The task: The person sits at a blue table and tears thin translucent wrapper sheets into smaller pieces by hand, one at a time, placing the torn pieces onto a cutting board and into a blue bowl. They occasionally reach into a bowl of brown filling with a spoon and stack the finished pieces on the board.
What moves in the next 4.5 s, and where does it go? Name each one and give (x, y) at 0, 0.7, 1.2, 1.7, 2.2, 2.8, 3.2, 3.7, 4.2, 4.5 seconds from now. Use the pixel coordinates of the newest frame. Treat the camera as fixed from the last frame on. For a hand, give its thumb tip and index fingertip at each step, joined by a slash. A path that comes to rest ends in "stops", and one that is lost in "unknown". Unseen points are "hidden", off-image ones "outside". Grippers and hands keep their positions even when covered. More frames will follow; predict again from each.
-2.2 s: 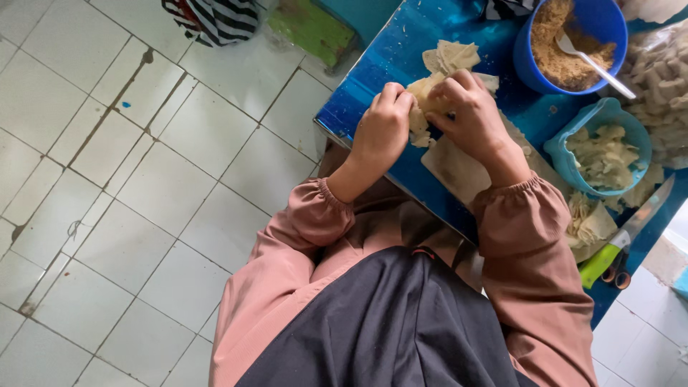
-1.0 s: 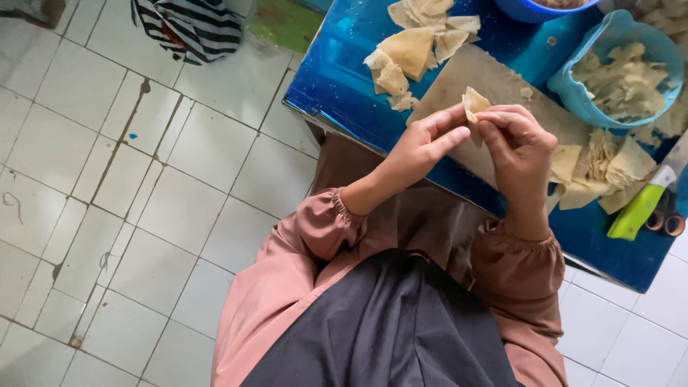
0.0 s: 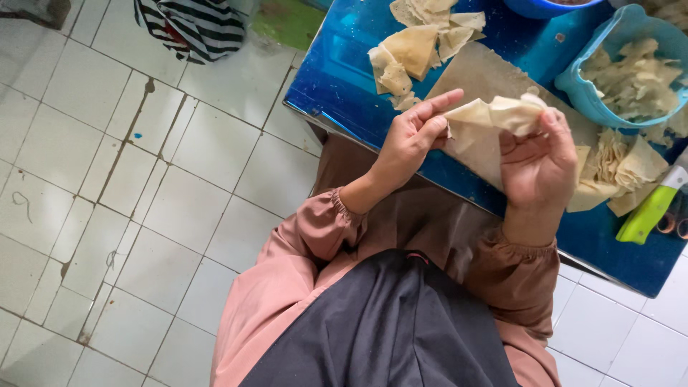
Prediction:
thin triangular wrapper sheet: (469, 118) (463, 133) (503, 149) (500, 119) stops
torn wrapper piece: hidden hidden hidden hidden hidden hidden (537, 169) (486, 222) (464, 192) (468, 163)
bunch of wrapper scraps: (589, 193) (589, 193) (589, 193) (582, 191) (591, 176) (566, 161) (600, 169) (632, 172) stops
left hand: (444, 119)/(459, 97) (452, 133)/(454, 122) (466, 137)/(458, 136) (454, 116)/(452, 67) (543, 191)/(562, 146) (566, 147)/(573, 135) (540, 146)/(569, 122) (480, 211)/(515, 208) (473, 181)/(482, 161) (475, 140)/(481, 125)
right hand: (557, 116)/(555, 109) (486, 127)/(475, 119) (492, 135)/(507, 118) (553, 206)/(569, 200) (617, 195)/(609, 172) (546, 176)/(583, 139) (588, 174)/(608, 160) (496, 206)/(481, 190) (483, 187)/(483, 175) (486, 152)/(494, 147)

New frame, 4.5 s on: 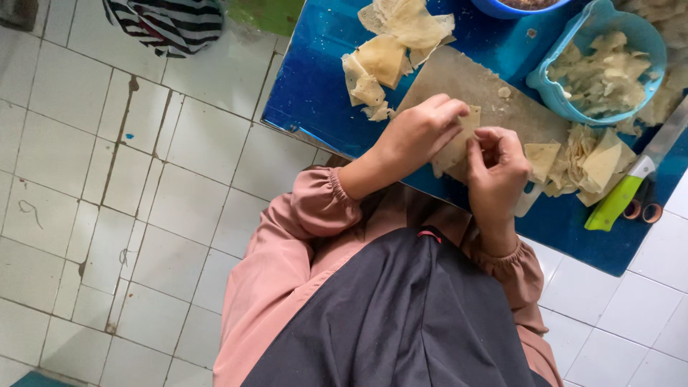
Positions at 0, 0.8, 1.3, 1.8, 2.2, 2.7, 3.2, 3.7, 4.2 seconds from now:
white plastic spoon: outside outside outside outside outside outside outside (574, 45) (508, 174)
thin triangular wrapper sheet: (469, 118) (469, 118) (469, 118) (472, 143) stops
torn wrapper piece: (453, 151) (467, 145) (476, 141) (481, 148) (479, 155) (483, 150) (490, 149) (485, 148) (482, 146)
left hand: (459, 127)/(463, 113) (485, 133)/(497, 111) (476, 120)/(476, 86) (470, 109)/(469, 98) (468, 117)/(471, 105) (469, 126)/(466, 113) (476, 126)/(475, 112) (467, 124)/(460, 109) (466, 118)/(460, 112)
right hand: (470, 139)/(478, 133) (553, 100)/(558, 92) (522, 117)/(523, 93) (517, 141)/(506, 102) (511, 146)/(493, 107) (565, 125)/(567, 103) outside (677, 50)/(641, 54) (541, 183)/(535, 172)

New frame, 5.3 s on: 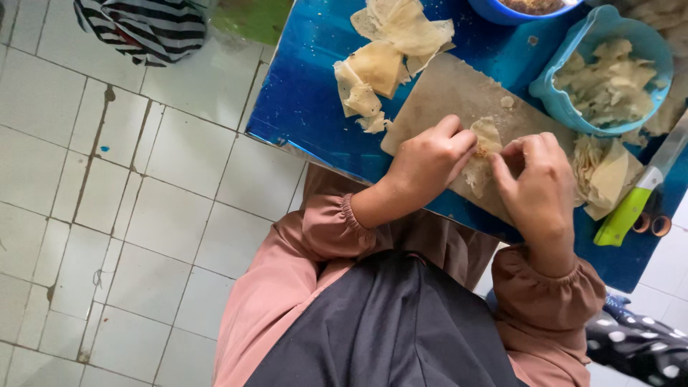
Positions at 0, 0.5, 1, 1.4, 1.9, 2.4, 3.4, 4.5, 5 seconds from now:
thin triangular wrapper sheet: (483, 151) (482, 158) (476, 150) (483, 137) (480, 136) (480, 132) (488, 125) (485, 112) outside
left hand: (474, 150)/(468, 146) (471, 159)/(470, 152) (450, 193)/(465, 151) (460, 154)/(462, 150) (447, 154)/(459, 146) (466, 135)/(466, 129) (464, 139)/(479, 129) (449, 128)/(472, 88) (416, 144)/(421, 119)
right hand: (496, 152)/(511, 155) (498, 160)/(511, 152) (488, 177)/(485, 161) (483, 163)/(487, 154) (479, 158)/(484, 148) (481, 143)/(491, 142) (487, 142)/(487, 137) (486, 130)/(494, 113) outside

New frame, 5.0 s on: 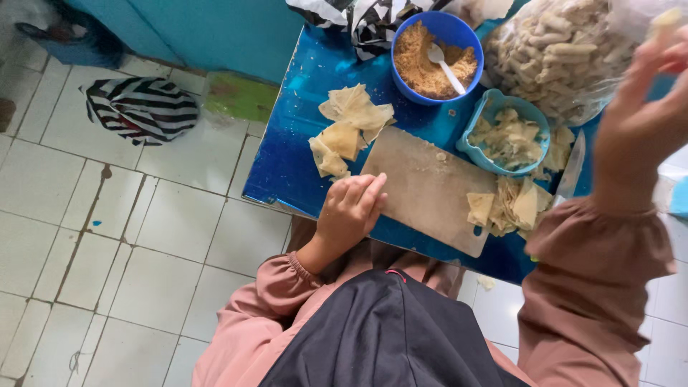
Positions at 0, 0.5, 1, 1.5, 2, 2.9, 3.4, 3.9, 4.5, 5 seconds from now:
thin triangular wrapper sheet: hidden (354, 138) (356, 132) (382, 151) (448, 167) (427, 161) (413, 157) stops
stack of yellowish wrapper sheets: (342, 140) (342, 140) (342, 140) (342, 140) (342, 140) (346, 121) (372, 211) (397, 261) (372, 262) (370, 267)
left hand: (384, 194)/(384, 173) (386, 193)/(386, 183) (332, 146)/(332, 134) (379, 122)/(406, 121) (436, 169)/(442, 160) (328, 149)/(327, 139) (351, 192)/(388, 175) (409, 259)/(413, 233) (385, 251)/(396, 241) (383, 259)/(389, 252)
right hand: (608, 76)/(622, 64) (497, 81)/(502, 75) (360, 111)/(366, 108) (412, 171)/(405, 168) (449, 169)/(451, 165) (361, 116)/(362, 108) (389, 217)/(382, 205) (426, 251)/(426, 244) (428, 241)/(440, 232) (402, 276)/(398, 254)

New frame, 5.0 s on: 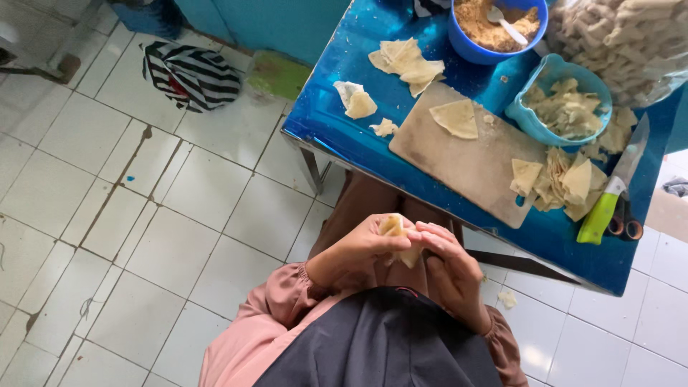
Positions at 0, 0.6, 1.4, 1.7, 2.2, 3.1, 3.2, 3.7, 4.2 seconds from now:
stack of yellowish wrapper sheets: (396, 231) (444, 206) (444, 207) (436, 168) (445, 135) (440, 134) (424, 126) (449, 161) (446, 145)
left hand: (406, 241)/(413, 236) (450, 228)/(459, 216) (432, 216)/(441, 201) (444, 186)/(441, 174) (447, 147)/(432, 141) (437, 138)/(456, 124) (417, 132)/(431, 116) (454, 170)/(459, 167) (455, 155)/(438, 153)
right hand: (425, 259)/(424, 234) (465, 226)/(484, 212) (451, 216)/(455, 202) (455, 178)/(452, 172) (460, 138)/(469, 135) (477, 146)/(470, 144) (498, 149)/(492, 142) (481, 179)/(474, 172) (466, 158)/(472, 157)

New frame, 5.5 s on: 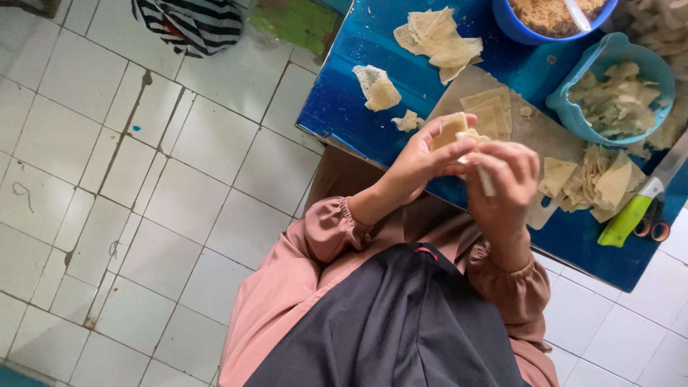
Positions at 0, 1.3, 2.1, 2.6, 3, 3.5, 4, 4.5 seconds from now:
stack of yellowish wrapper sheets: (451, 132) (462, 135) (473, 130) (456, 145) (470, 147) (441, 128) (441, 182) hidden
thin triangular wrapper sheet: hidden hidden hidden (486, 143) (486, 144) (484, 141) (477, 132) (477, 132)
left hand: (462, 144)/(470, 122) (423, 111)/(476, 103) (468, 138)/(483, 115) (455, 138)/(466, 123) (476, 160)/(474, 144) (424, 112)/(428, 107) (469, 164)/(476, 157) (467, 151)/(463, 143)
right hand: (485, 157)/(496, 153) (480, 147)/(488, 143) (504, 152)/(492, 149) (507, 150)/(505, 143) (494, 153)/(486, 152) (521, 151)/(510, 136) (488, 182)/(489, 176) (496, 148)/(499, 145)

